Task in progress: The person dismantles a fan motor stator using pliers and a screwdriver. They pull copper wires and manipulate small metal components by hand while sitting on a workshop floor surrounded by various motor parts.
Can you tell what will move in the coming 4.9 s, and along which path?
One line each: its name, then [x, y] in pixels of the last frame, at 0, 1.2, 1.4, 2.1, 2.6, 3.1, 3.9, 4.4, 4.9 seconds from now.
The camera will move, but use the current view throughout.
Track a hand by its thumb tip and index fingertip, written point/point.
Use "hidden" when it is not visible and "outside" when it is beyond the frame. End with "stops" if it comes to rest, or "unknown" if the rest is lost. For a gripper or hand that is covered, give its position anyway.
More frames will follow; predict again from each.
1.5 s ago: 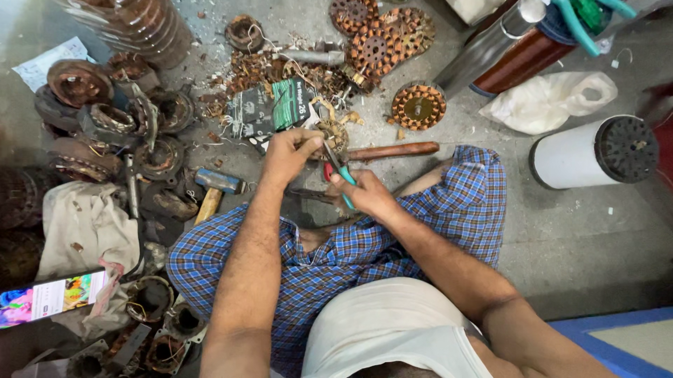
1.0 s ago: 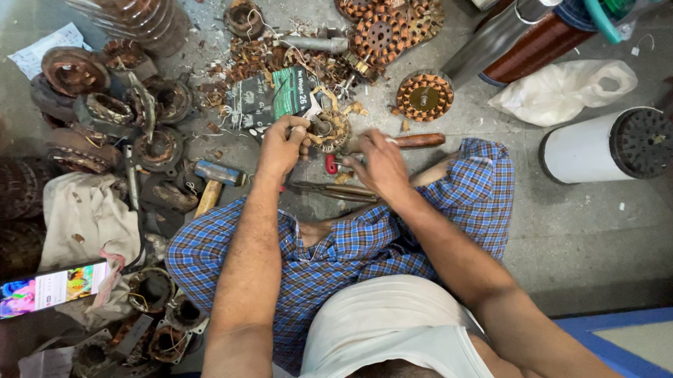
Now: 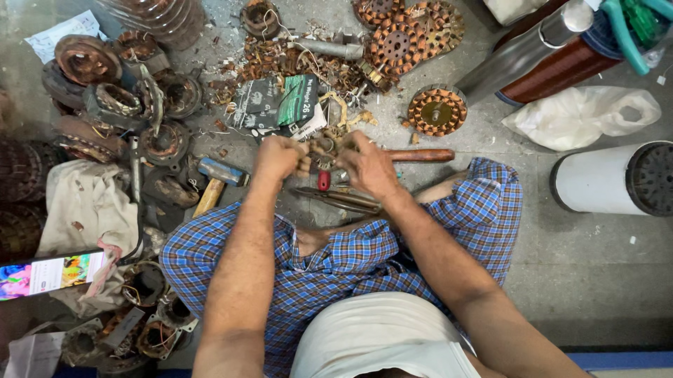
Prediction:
fan motor stator with shaft and paper insulation: [324, 151] [317, 144] [317, 144] [317, 144] [331, 145] [330, 140] [342, 162] [345, 165] [338, 163]
tuft of copper wire: [307, 160] [249, 100] outside hidden hidden hidden hidden hidden hidden
left hand: [308, 147]/[310, 148] [248, 99]/[253, 94] [225, 82]/[213, 73] [302, 133]/[291, 114] [329, 165]/[307, 133] [338, 164]/[314, 119] [349, 175]/[340, 153] [342, 172]/[335, 155] [347, 174]/[331, 152]
right hand: [338, 162]/[341, 164] [249, 97]/[242, 86] outside [333, 89]/[333, 82] [350, 163]/[353, 137] [336, 135]/[342, 132] [372, 116]/[365, 104] [373, 148]/[371, 143] [445, 93]/[445, 93]

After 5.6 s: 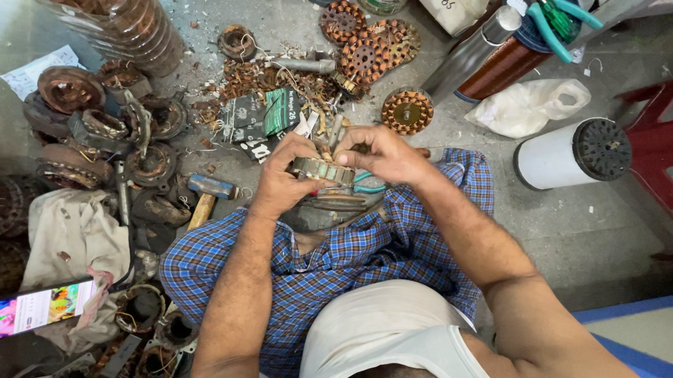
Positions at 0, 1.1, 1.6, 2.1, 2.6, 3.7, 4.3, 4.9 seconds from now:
teal-handled pliers: [361, 184] [361, 184] [361, 184] [354, 187] [361, 158] [357, 171] [360, 175] [357, 194]
fan motor stator with shaft and paper insulation: [323, 170] [316, 160] [314, 163] [295, 161] [295, 163] [305, 174] [309, 181] [308, 189]
left hand: [333, 182]/[317, 160] [330, 170]/[310, 154] [306, 154]/[293, 141] [272, 136]/[278, 131] [279, 135]/[286, 131] [316, 153]/[310, 145] [327, 166]/[321, 154] [325, 164]/[325, 156]
right hand: [338, 161]/[334, 160] [346, 128]/[353, 137] [359, 158]/[362, 151] [365, 190]/[369, 176] [369, 162]/[361, 165] [364, 187]/[375, 169] [373, 191]/[381, 173] [368, 200]/[369, 211]

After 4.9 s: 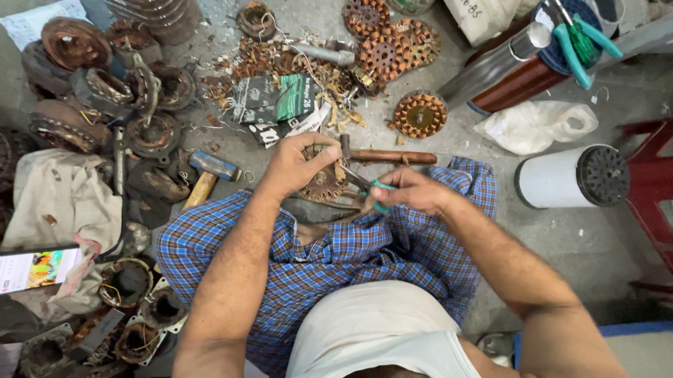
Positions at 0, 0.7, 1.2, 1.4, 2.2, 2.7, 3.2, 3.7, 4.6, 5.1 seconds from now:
teal-handled pliers: [365, 186] [364, 173] [359, 172] [355, 172] [360, 163] [355, 164] [357, 175] stops
fan motor stator with shaft and paper insulation: [321, 174] [321, 165] [319, 168] [316, 169] [309, 159] [271, 173] stops
small copper coil with yellowish insulation: hidden hidden hidden hidden hidden [327, 148] [334, 143] [345, 137] [341, 135] [352, 142]
left hand: [337, 153]/[336, 145] [333, 141]/[325, 139] [330, 142]/[317, 142] [327, 142]/[314, 144] [321, 150]/[313, 138] [344, 155]/[334, 141] [342, 139]/[346, 136] [350, 145]/[350, 144] [339, 137]/[337, 135] [349, 146]/[347, 144]
right hand: [374, 193]/[373, 204] [358, 186]/[373, 198] [353, 186]/[359, 191] [357, 185]/[359, 169] [355, 182]/[363, 169] [349, 178]/[361, 167] [360, 163]/[354, 156] [354, 138]/[356, 125] [353, 153]/[344, 138] [364, 138]/[355, 141]

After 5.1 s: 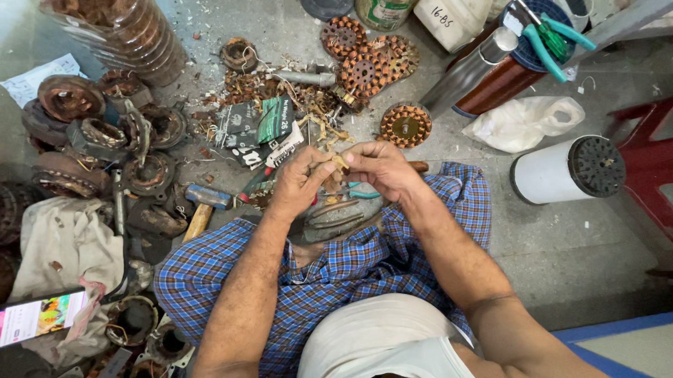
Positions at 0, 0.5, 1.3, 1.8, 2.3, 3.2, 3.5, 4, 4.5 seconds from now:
fan motor stator with shaft and paper insulation: [265, 195] [265, 195] [265, 195] [265, 195] [265, 195] [265, 195] [265, 195] [277, 208] [290, 202]
small copper coil with yellowish insulation: [336, 161] [335, 163] [322, 165] [333, 167] [317, 162] outside hidden hidden hidden
left hand: [333, 165]/[331, 163] [330, 159]/[325, 159] [316, 155]/[316, 151] [325, 167]/[318, 167] [309, 152]/[305, 151] [247, 120]/[248, 121] [247, 122]/[242, 119] [280, 197]/[271, 192] [290, 206]/[274, 189]
right hand: [349, 155]/[340, 158] [338, 164]/[345, 164] [340, 159]/[335, 147] [342, 159]/[331, 153] [352, 187]/[343, 171] outside [235, 71]/[242, 70] [349, 225]/[350, 213] [323, 208]/[323, 194]

